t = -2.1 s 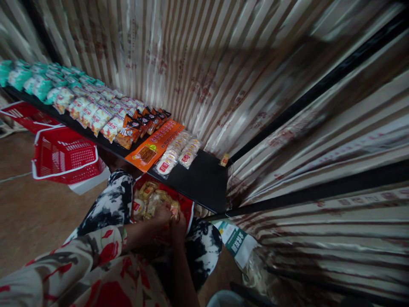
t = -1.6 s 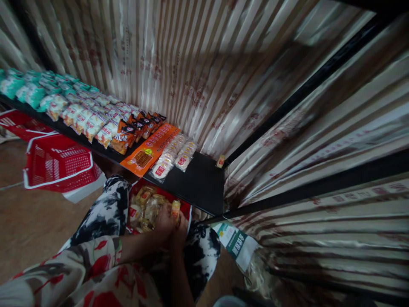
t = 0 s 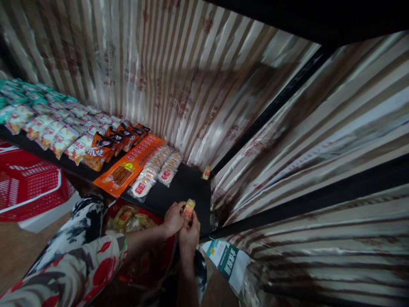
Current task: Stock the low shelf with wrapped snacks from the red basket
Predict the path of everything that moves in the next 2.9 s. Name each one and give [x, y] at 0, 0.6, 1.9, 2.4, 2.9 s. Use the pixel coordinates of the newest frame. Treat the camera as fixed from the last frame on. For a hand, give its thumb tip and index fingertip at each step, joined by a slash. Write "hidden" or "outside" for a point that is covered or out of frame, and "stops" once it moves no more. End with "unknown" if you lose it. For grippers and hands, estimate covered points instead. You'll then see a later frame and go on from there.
small yellow wrapped snack with red label: [189, 209] [196, 201] hidden hidden [208, 174]
left hand: [183, 213]/[187, 205] [190, 203]/[194, 197] unknown
right hand: [187, 217]/[193, 211] [192, 207]/[198, 203] unknown

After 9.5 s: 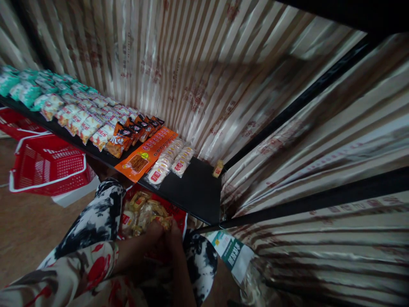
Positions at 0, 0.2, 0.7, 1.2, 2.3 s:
small yellow wrapped snack with red label: [164, 223] [168, 223] [175, 217] [186, 210] [201, 197]
right hand: [167, 227]/[168, 219] [169, 226]/[169, 215] [176, 223]/[180, 212] [188, 215]/[191, 207] [200, 205]/[203, 200]

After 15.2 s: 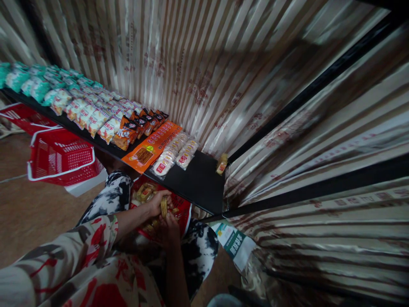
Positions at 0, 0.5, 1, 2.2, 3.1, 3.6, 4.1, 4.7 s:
small yellow wrapped snack with red label: [164, 207] [169, 207] [181, 205] [203, 196] [216, 181] [221, 174] stops
left hand: [172, 193]/[166, 199] [174, 190]/[172, 196] [176, 196]/[179, 198] [199, 193]/[199, 193] [212, 183]/[213, 180] [217, 176]/[218, 174] [220, 173]/[221, 172] [219, 172]/[220, 170]

